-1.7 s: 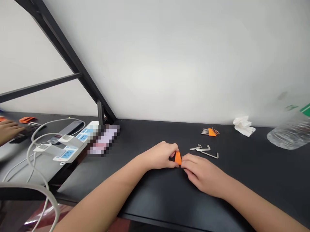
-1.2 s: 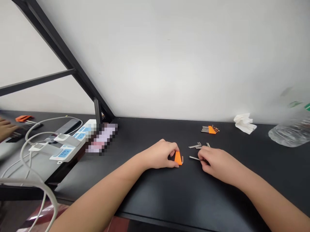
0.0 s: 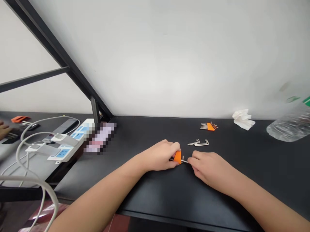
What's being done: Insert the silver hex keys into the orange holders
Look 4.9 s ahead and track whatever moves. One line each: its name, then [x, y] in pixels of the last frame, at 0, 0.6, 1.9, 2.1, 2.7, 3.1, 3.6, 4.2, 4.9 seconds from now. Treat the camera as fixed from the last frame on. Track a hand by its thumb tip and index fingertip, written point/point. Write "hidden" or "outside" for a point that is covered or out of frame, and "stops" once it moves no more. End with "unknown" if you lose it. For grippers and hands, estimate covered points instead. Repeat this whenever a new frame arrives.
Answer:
orange hex key holder: [178, 157] [177, 155] [180, 154] [179, 151] [177, 151] [178, 150] [179, 147] [180, 147] [184, 153]
large silver hex key: [188, 162] [188, 158] [181, 157] [179, 154] [176, 153] [177, 152] [179, 150] [178, 150] [182, 156]
medium-large silver hex key: [202, 144] [202, 144] [202, 144] [202, 144] [204, 147] [198, 148] [193, 147] [190, 148] [182, 154]
left hand: [178, 163]/[176, 157] [178, 162]/[175, 155] [181, 158]/[184, 154] [180, 155]/[185, 148] [175, 157]/[182, 143] [177, 154]/[184, 143] [176, 147]/[184, 138] [183, 158]/[185, 138] [185, 162]/[189, 146]
right hand: [196, 164]/[195, 169] [194, 159]/[190, 157] [187, 158]/[184, 160] [190, 155]/[185, 154] [212, 149]/[214, 155] [206, 149]/[206, 154] [202, 145]/[199, 150] [198, 148]/[194, 153] [189, 151]/[189, 162]

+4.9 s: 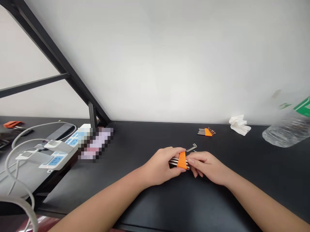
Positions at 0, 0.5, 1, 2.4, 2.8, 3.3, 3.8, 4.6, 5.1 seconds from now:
orange hex key holder: [182, 160] [177, 156] [178, 158] [178, 160] [177, 159] [179, 160] [179, 160] [184, 170] [178, 161]
medium silver hex key: [194, 151] [200, 153] [189, 159] [177, 160] hidden hidden hidden hidden hidden
medium-small silver hex key: [192, 149] [192, 149] [192, 149] [192, 149] [197, 155] [189, 156] [189, 161] [185, 166] hidden
left hand: [183, 170]/[187, 152] [177, 164]/[180, 149] [179, 167]/[180, 151] [180, 170]/[181, 153] [180, 169]/[181, 152] [180, 169]/[182, 153] [181, 171]/[182, 153] [187, 182]/[188, 165] [179, 171]/[181, 155]
right hand: [187, 158]/[187, 169] [210, 159]/[210, 162] [199, 163]/[200, 167] [202, 150]/[195, 150] [206, 155]/[207, 161] [199, 161]/[201, 167] [200, 163]/[202, 170] [192, 166]/[194, 171] [200, 151]/[196, 149]

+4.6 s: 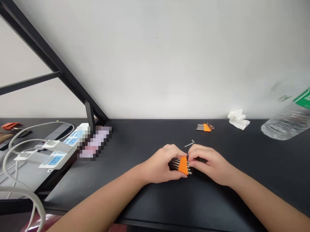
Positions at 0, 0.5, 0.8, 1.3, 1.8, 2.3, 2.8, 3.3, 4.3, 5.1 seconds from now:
orange hex key holder: [183, 166] [177, 157] [177, 156] [176, 155] [177, 155] [178, 157] [180, 162] [183, 167] [176, 153] [179, 159]
small silver hex key: [189, 144] [189, 144] [189, 144] [193, 152] [188, 153] [186, 154] [186, 156] [184, 160] hidden hidden
smallest silver hex key: [189, 143] [189, 143] [189, 143] [189, 143] [189, 143] [189, 143] [189, 143] [189, 143] [191, 151] [186, 159]
left hand: [186, 177]/[187, 161] [178, 166]/[180, 151] [178, 166]/[179, 149] [178, 165]/[179, 148] [179, 165]/[180, 149] [179, 167]/[181, 150] [184, 175]/[183, 155] [186, 179]/[188, 161] [178, 162]/[179, 148] [178, 166]/[185, 153]
right hand: [190, 162]/[193, 167] [199, 146]/[195, 144] [200, 146]/[195, 146] [201, 150]/[200, 154] [198, 157]/[198, 161] [195, 156]/[195, 163] [197, 160]/[191, 163] [187, 158]/[191, 160] [202, 155]/[202, 160] [196, 170]/[194, 169]

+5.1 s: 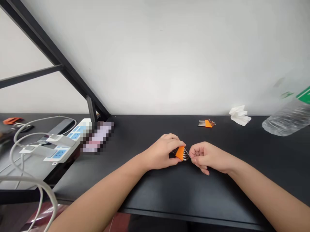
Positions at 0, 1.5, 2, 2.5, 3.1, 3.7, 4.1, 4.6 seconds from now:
orange hex key holder: [180, 153] [181, 159] [180, 156] [181, 154] [180, 155] [182, 158] [183, 156] [171, 143]
left hand: [179, 160]/[186, 148] [179, 162]/[189, 155] [182, 164]/[187, 155] [182, 163]/[187, 151] [183, 165]/[188, 150] [185, 169]/[189, 153] [186, 167]/[191, 150] [174, 149]/[175, 137]
right hand: [198, 164]/[196, 163] [196, 161]/[200, 160] [189, 152]/[194, 157] [194, 149]/[197, 155] [194, 151]/[198, 158] [190, 151]/[194, 157] [188, 146]/[189, 151] [209, 128]/[209, 121]

